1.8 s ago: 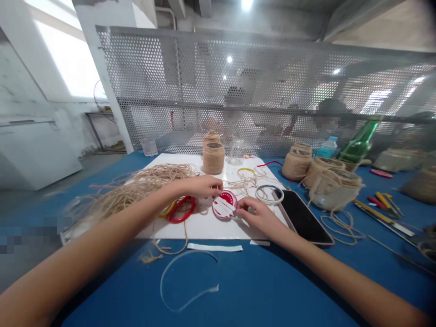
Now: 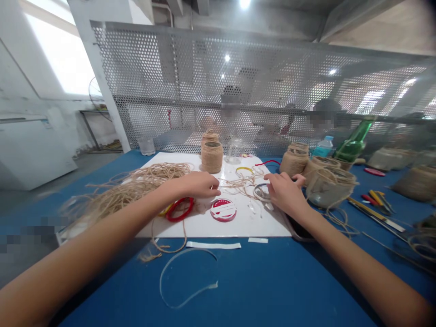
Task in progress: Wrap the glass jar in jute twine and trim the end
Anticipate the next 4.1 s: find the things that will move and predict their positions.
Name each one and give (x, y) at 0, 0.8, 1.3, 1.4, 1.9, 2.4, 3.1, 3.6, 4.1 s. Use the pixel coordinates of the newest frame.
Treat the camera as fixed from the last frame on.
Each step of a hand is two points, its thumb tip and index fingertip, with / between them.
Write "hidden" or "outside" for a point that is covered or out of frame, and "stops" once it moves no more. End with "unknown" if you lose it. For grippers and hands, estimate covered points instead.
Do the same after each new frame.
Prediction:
thin roll of white tape: (264, 193) (264, 193) (264, 193) (264, 193) (264, 193) (264, 193) (264, 193) (257, 187) (249, 185)
small white tape scrap: hidden hidden (249, 183) (247, 185) (243, 182) (246, 211) (251, 257) stops
left hand: (220, 193)/(211, 195) (225, 196)/(216, 199) (243, 192)/(241, 187) (245, 190)/(242, 186) (243, 184)/(237, 185) (256, 253)/(250, 248) (255, 217)/(249, 217) (246, 199)/(241, 202) (246, 184)/(247, 178)
right hand: (270, 185)/(264, 184) (277, 179)/(274, 180) (255, 186)/(254, 186) (252, 190)/(249, 189) (253, 191)/(244, 185) (264, 183)/(259, 180) (263, 200)/(263, 202) (264, 187)/(262, 188) (253, 192)/(245, 184)

